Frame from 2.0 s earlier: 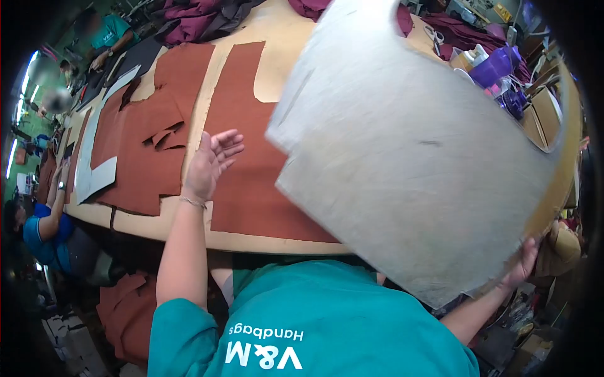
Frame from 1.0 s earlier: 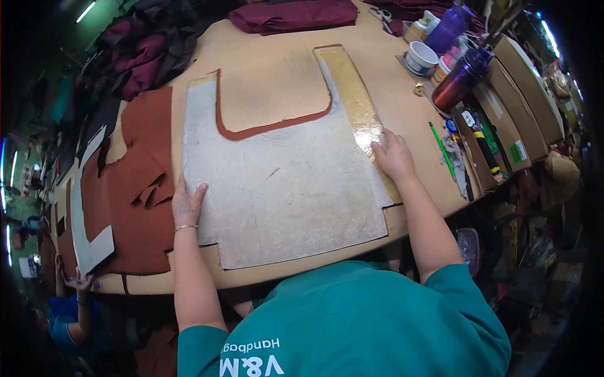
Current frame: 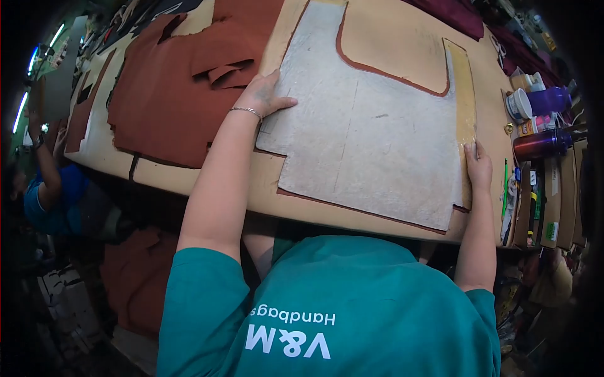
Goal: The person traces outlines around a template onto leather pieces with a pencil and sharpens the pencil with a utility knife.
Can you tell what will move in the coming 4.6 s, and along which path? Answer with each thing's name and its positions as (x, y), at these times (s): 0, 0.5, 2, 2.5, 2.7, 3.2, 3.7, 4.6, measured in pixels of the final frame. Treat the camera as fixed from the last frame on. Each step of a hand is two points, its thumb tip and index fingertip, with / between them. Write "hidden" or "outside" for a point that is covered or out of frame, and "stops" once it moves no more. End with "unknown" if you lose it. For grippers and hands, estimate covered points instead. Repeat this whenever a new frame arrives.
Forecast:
grey U-shaped template with yellow tape: (377, 130) (373, 131) (363, 124) stops
teal pencil with pink eraser: hidden hidden hidden hidden hidden (555, 200) (482, 170) (446, 220)
left hand: (294, 104)/(278, 73) (292, 104)/(280, 79) (305, 189)/(300, 165) (314, 194)/(299, 166) (315, 196)/(300, 168) (338, 186)/(341, 170) (440, 175)/(445, 160) (446, 180)/(444, 173)
right hand: (466, 145)/(477, 141) (466, 145)/(477, 142) (538, 230)/(538, 228) (538, 208)/(536, 206) (537, 208)/(535, 205) (563, 202)/(560, 200) (500, 171)/(494, 169) (445, 224)/(461, 218)

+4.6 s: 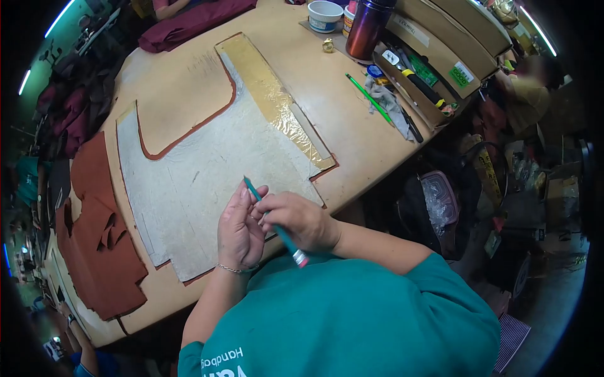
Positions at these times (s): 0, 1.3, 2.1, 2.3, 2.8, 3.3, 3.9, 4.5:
teal pencil with pink eraser: (274, 221) (254, 227) (249, 230) (256, 229) (259, 231) (264, 236) stops
small black thread snips: hidden (293, 181) (282, 179) (281, 179) (289, 174) (300, 156) (283, 186) (286, 193)
left hand: (242, 192)/(251, 180) (255, 208)/(259, 181) (249, 209)/(252, 184) (257, 209)/(260, 184) (263, 211)/(262, 185) (267, 219)/(266, 191) (266, 223)/(265, 198) (267, 222)/(261, 196)
right hand: (272, 227)/(268, 216) (301, 187)/(297, 168) (289, 190)/(286, 168) (288, 193)/(284, 170) (296, 186)/(293, 165) (303, 170)/(303, 152) (293, 193)/(291, 172) (291, 207)/(288, 182)

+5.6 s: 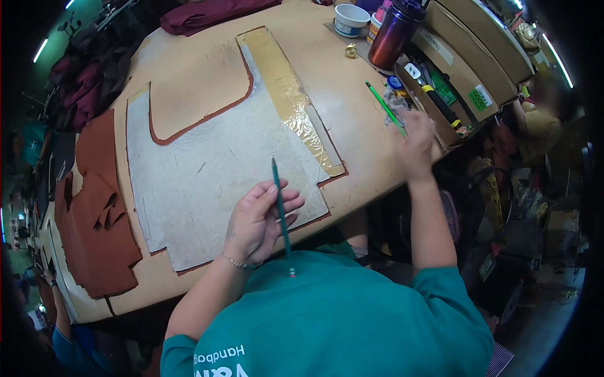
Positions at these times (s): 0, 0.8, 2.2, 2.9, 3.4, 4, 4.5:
teal pencil with pink eraser: (282, 215) (382, 116) (410, 119) (394, 152) (188, 238) (241, 213) (276, 178)
left hand: (274, 187)/(284, 182) (357, 185)/(355, 158) (355, 183)/(353, 155) (160, 237)/(157, 229) (137, 273)/(153, 244) (211, 248)/(190, 224) (203, 248)/(187, 229)
right hand: (391, 137)/(391, 122) (360, 125)/(365, 121) (384, 121)/(389, 120) (366, 154)/(373, 150) (181, 260)/(185, 249) (221, 235)/(226, 228) (248, 195)/(254, 191)

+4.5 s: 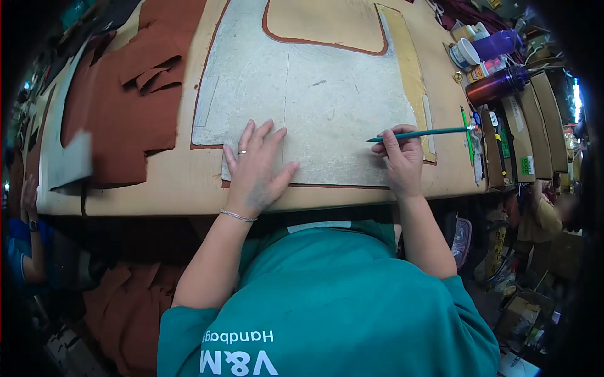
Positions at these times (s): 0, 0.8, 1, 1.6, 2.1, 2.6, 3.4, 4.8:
teal pencil with pink eraser: (421, 134) (225, 115) (243, 115) (241, 113) (224, 109) (257, 112) (321, 152) (374, 168)
left hand: (290, 164)/(280, 133) (193, 138)/(198, 114) (193, 138)/(200, 118) (192, 138)/(200, 120) unknown
right hand: (382, 134)/(385, 133) (193, 141)/(198, 137) (207, 140)/(212, 137) (203, 142)/(207, 135) (198, 141)/(201, 135) (213, 141)/(217, 134) (275, 164)/(278, 159) (335, 180)/(334, 175)

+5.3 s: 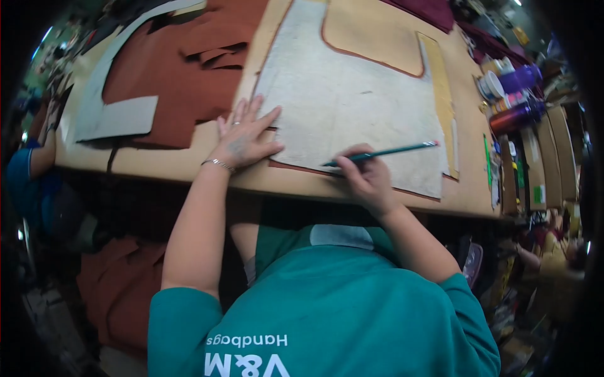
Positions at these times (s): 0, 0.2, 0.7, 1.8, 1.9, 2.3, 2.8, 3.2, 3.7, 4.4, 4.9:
teal pencil with pink eraser: (380, 154) (330, 139) (353, 152) (326, 151) (351, 155) (490, 201) (326, 144) (365, 152) (494, 188) (483, 176) (488, 179)
right hand: (344, 160)/(346, 158) (291, 151)/(295, 149) (318, 163)/(320, 161) (288, 159)/(291, 157) (315, 164)/(316, 162) (461, 195)/(461, 195) (287, 154)/(291, 152) (327, 163)/(330, 161) (476, 180)/(474, 179) (459, 172)/(459, 172) (462, 173)/(463, 172)

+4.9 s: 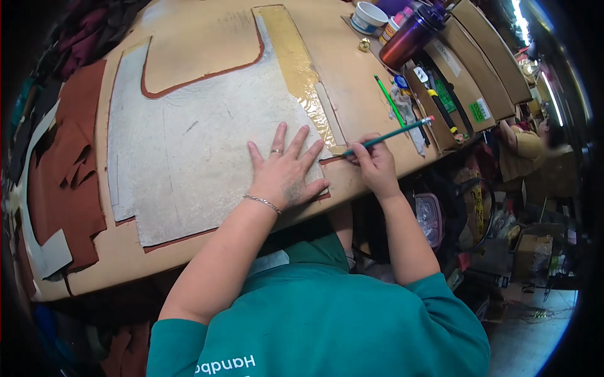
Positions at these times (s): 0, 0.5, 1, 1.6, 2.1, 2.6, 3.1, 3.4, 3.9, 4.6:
teal pencil with pink eraser: (389, 136) (409, 139) (292, 124) (375, 135) (374, 140) (391, 135) (397, 155) (272, 218) (178, 229) (356, 184)
right hand: (347, 147)/(349, 145) (378, 143)/(377, 142) (263, 144)/(262, 146) (345, 145)/(346, 143) (336, 150)/(338, 146) (356, 145)/(360, 144) (367, 159)/(367, 157) (231, 227)/(232, 220) (153, 250)/(158, 243) (320, 194)/(321, 191)

